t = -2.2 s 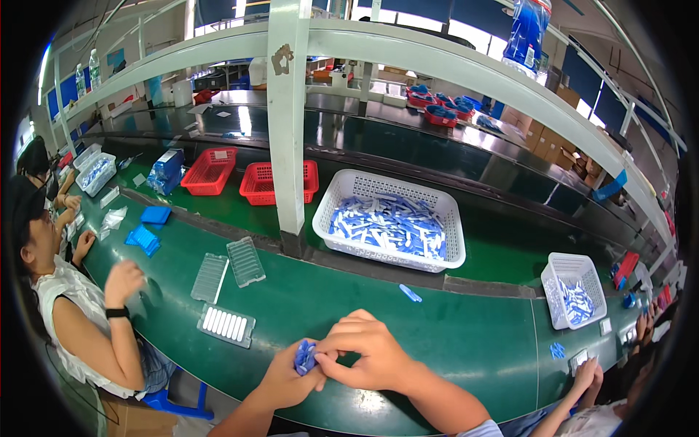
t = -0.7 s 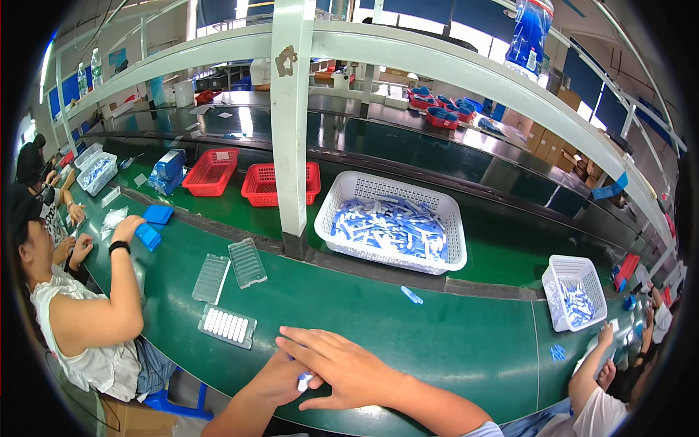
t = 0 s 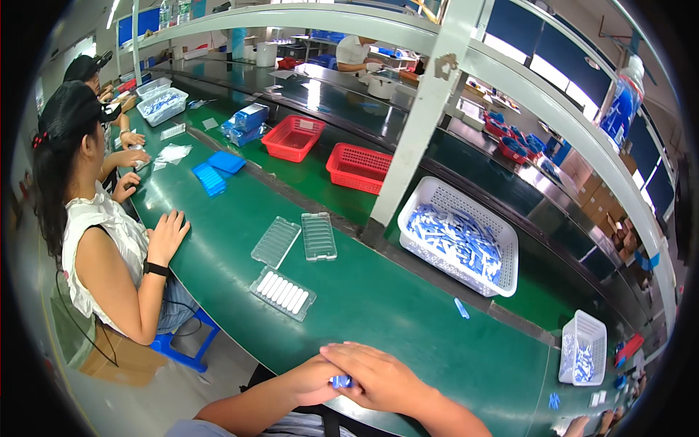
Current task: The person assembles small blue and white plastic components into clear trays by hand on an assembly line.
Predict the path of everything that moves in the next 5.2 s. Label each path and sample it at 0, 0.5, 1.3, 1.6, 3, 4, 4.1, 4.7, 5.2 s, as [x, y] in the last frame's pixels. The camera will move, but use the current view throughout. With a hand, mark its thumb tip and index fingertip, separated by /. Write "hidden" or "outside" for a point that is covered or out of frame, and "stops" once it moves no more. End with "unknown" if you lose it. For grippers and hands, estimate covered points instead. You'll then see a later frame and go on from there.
bunch of blue and white plastic pieces: [341, 381] [269, 241] [376, 353] [380, 336] [366, 318] [375, 310] [376, 311] [362, 290] [371, 309]
clear slotted tray: [275, 241] [284, 240] [389, 331] [396, 336] [400, 326] [405, 324] [406, 324] [400, 320] [400, 320]
clear slotted tray: [319, 236] [321, 232] [432, 353] [443, 358] [449, 341] [448, 344] [447, 344] [446, 341] [452, 339]
left hand: [357, 362]/[364, 361] [282, 251]/[268, 240] [381, 374]/[377, 347] [382, 363]/[402, 324] [382, 347]/[384, 306] [388, 343]/[388, 304] [388, 344]/[389, 305] [378, 280]/[381, 280] [384, 314]/[396, 303]
right hand: [336, 387]/[327, 349] [311, 268]/[318, 244] [428, 379]/[441, 379] [444, 380]/[457, 380] [435, 368]/[448, 346] [435, 363]/[446, 340] [436, 363]/[447, 340] [431, 365]/[446, 338] [414, 332]/[423, 313]

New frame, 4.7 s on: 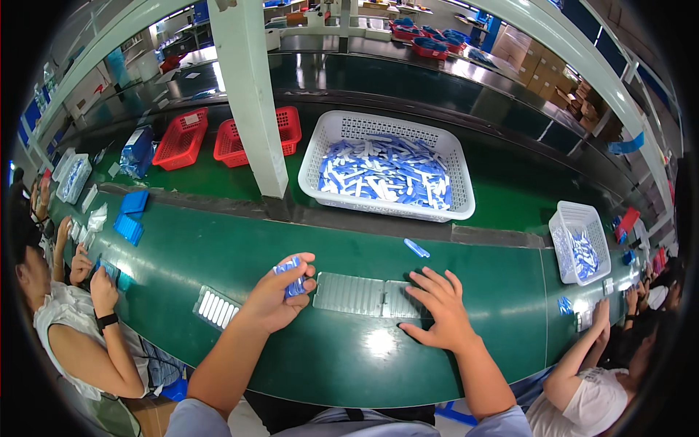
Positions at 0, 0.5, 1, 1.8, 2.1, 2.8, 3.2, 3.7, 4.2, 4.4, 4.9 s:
bunch of blue and white plastic pieces: [292, 277] [310, 294] [309, 292] [279, 273] [278, 272] [295, 285] [301, 288] [292, 285] [285, 277] [283, 277] [299, 288]
blue and white plastic piece: hidden hidden [332, 280] [331, 292] stops
blue and white plastic piece: hidden hidden hidden hidden hidden [316, 282] [322, 281] [335, 261] [335, 293] stops
left hand: [302, 261]/[309, 256] [325, 296]/[335, 276] [326, 297]/[339, 285] [292, 264]/[298, 251] [294, 265]/[299, 252] [318, 288]/[322, 276] [310, 285]/[322, 279] [302, 281]/[311, 273] [298, 271]/[303, 263] [295, 273]/[302, 266] [312, 286]/[317, 278]
right hand: [406, 326]/[411, 291] [362, 310]/[362, 285] [348, 273]/[349, 266] [339, 290]/[340, 286] [333, 293]/[327, 280] [328, 284]/[329, 279] [334, 273]/[330, 272] [346, 256]/[344, 260] [345, 342]/[341, 298] [348, 330]/[343, 295] [365, 270]/[360, 271]

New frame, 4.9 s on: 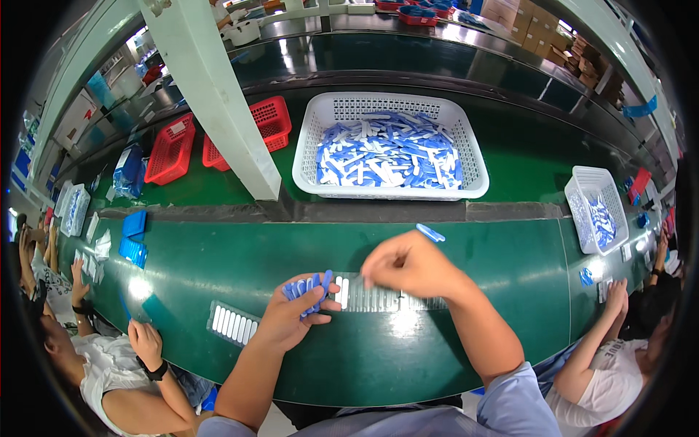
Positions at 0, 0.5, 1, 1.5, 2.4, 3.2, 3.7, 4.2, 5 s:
bunch of blue and white plastic pieces: [308, 292] [307, 290] [295, 287] [301, 290] [298, 288] [308, 289] [324, 277] [331, 276] [333, 274]
blue and white plastic piece: [362, 279] [349, 293] stops
blue and white plastic piece: hidden hidden [357, 269] [372, 278] [387, 263] stops
left hand: [322, 289]/[326, 278] [320, 288]/[326, 276] [314, 282]/[318, 271] [312, 281]/[324, 268] [313, 283]/[319, 271] [321, 287]/[331, 272] [339, 280]/[348, 264] [344, 280]/[352, 263] [346, 279]/[354, 260]
right hand: [374, 268]/[369, 269] [357, 279]/[360, 260] [363, 273]/[372, 273] [372, 320]/[379, 301] [393, 239]/[390, 242] [365, 290]/[362, 271] [396, 244]/[397, 227] [400, 239]/[401, 232] [398, 231]/[401, 230]

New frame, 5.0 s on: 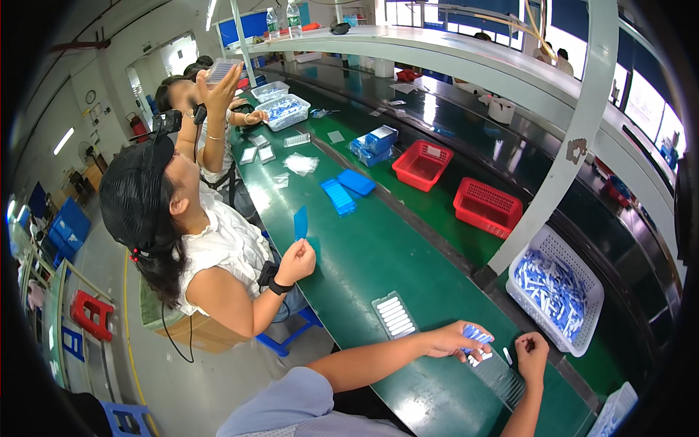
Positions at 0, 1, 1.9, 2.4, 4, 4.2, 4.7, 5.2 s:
bunch of blue and white plastic pieces: [476, 338] [469, 342] [470, 342] [468, 341] [465, 335] [467, 335] [465, 330] [465, 368]
blue and white plastic piece: [507, 356] [507, 356] [505, 354] [538, 346] [487, 360] stops
left hand: [484, 346]/[492, 339] [475, 352]/[482, 348] [475, 352]/[483, 348] [475, 351]/[481, 349] [473, 344]/[481, 340] [474, 344]/[482, 340] [473, 337]/[479, 332] [472, 379]/[480, 378]
right hand: [520, 344]/[522, 344] [545, 359]/[549, 355] [510, 364]/[505, 349] [530, 359]/[535, 359] [466, 383]/[476, 374] [484, 375]/[489, 366] [479, 379]/[484, 366] [485, 379]/[491, 371]

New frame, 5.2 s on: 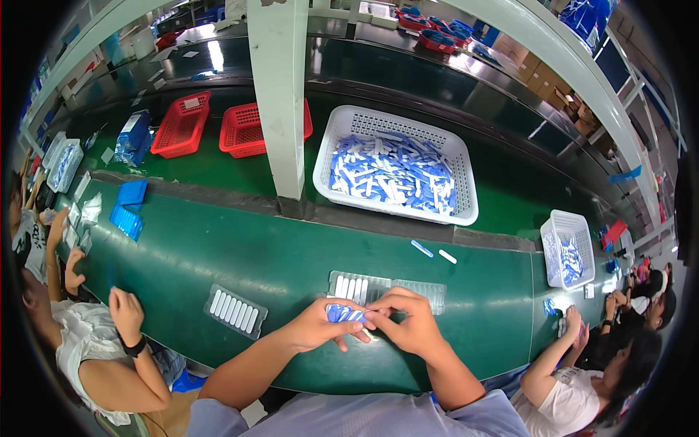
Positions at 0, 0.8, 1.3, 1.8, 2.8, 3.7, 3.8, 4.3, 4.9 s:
bunch of blue and white plastic pieces: [344, 315] [331, 298] [326, 296] [340, 309] [358, 328] [333, 307] [337, 307] [327, 300] [319, 289]
blue and white plastic piece: [359, 315] [403, 274] [371, 290] [365, 291] stops
blue and white plastic piece: hidden hidden hidden [381, 291] [414, 287] [377, 294] [371, 293] stops
blue and white plastic piece: hidden hidden hidden hidden hidden hidden hidden [398, 286] [383, 293]
left hand: [360, 323]/[370, 312] [347, 306]/[355, 294] [343, 300]/[350, 289] [355, 317]/[364, 307] [366, 328]/[369, 305] [345, 310]/[359, 301] [349, 312]/[363, 305] [344, 307]/[349, 301] [338, 294]/[338, 293]
right hand: [373, 315]/[373, 304] [421, 273]/[418, 272] [374, 314]/[381, 302] [401, 291]/[399, 287] [425, 297]/[426, 282] [384, 318]/[387, 303] [384, 313]/[386, 301] [417, 290]/[414, 284] [383, 320]/[389, 311]

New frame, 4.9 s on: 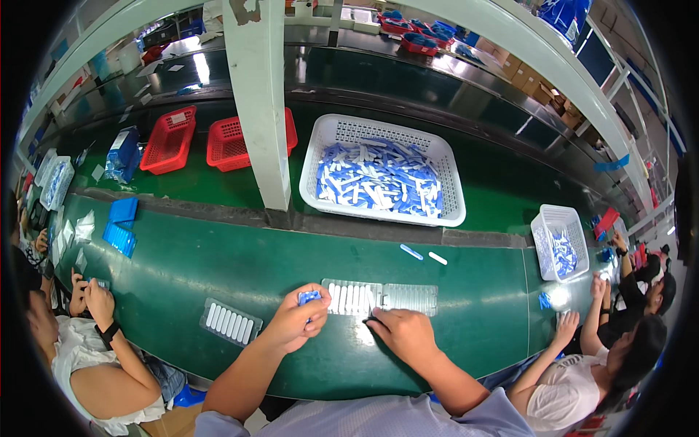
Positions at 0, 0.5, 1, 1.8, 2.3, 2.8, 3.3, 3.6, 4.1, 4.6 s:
bunch of blue and white plastic pieces: [309, 298] [311, 301] [325, 321] [319, 318] [309, 316] [236, 331] [285, 355] [215, 350] [177, 296] [182, 356]
clear slotted tray: [352, 298] [352, 298] [352, 298] [352, 298] [352, 298] [345, 305] [335, 315] [284, 308] [251, 284] [207, 272]
clear tray filled with white pieces: [230, 323] [230, 323] [230, 323] [230, 323] [230, 323] [235, 321] [212, 322] [213, 320] [184, 273] [160, 270]
blue and white plastic piece: [331, 294] [331, 294] [331, 294] [329, 281] [326, 303] [328, 300] [315, 314] [264, 313] [232, 288] [189, 272]
blue and white plastic piece: [336, 297] [336, 297] [336, 297] [336, 297] [336, 297] [334, 303] [322, 314] [272, 311] [239, 285] [197, 270]
blue and white plastic piece: [343, 299] [343, 299] [343, 299] [343, 299] [343, 299] [340, 304] [328, 315] [276, 310] [244, 286] [200, 271]
blue and white plastic piece: [349, 298] [349, 298] [349, 298] [349, 298] [349, 298] [346, 305] [335, 316] [283, 309] [250, 285] [206, 272]
blue and white plastic piece: [356, 298] [356, 298] [356, 298] [356, 298] [356, 298] [352, 306] [341, 315] [291, 307] [257, 283] [212, 272]
blue and white plastic piece: [362, 298] [362, 298] [362, 298] [362, 298] [362, 298] [358, 307] [347, 316] [296, 306] [263, 284] [216, 273]
blue and white plastic piece: [372, 298] [372, 299] [366, 299] [366, 299] [366, 299] [364, 310] [354, 316] [302, 306] [269, 283] [221, 273]
left hand: [328, 302]/[327, 301] [332, 305]/[331, 303] [340, 323]/[344, 304] [339, 325]/[334, 292] [334, 326]/[332, 300] [259, 340]/[234, 299] [300, 344]/[286, 321] [230, 340]/[205, 322] [187, 295]/[162, 277] [189, 342]/[173, 343]
right hand: [375, 324]/[380, 315] [371, 337]/[377, 315] [372, 328]/[370, 303] [371, 319]/[377, 301] [370, 317]/[378, 293] [368, 327]/[377, 295] [360, 333]/[364, 301] [315, 320]/[307, 285] [280, 298]/[275, 264] [228, 288]/[225, 254]

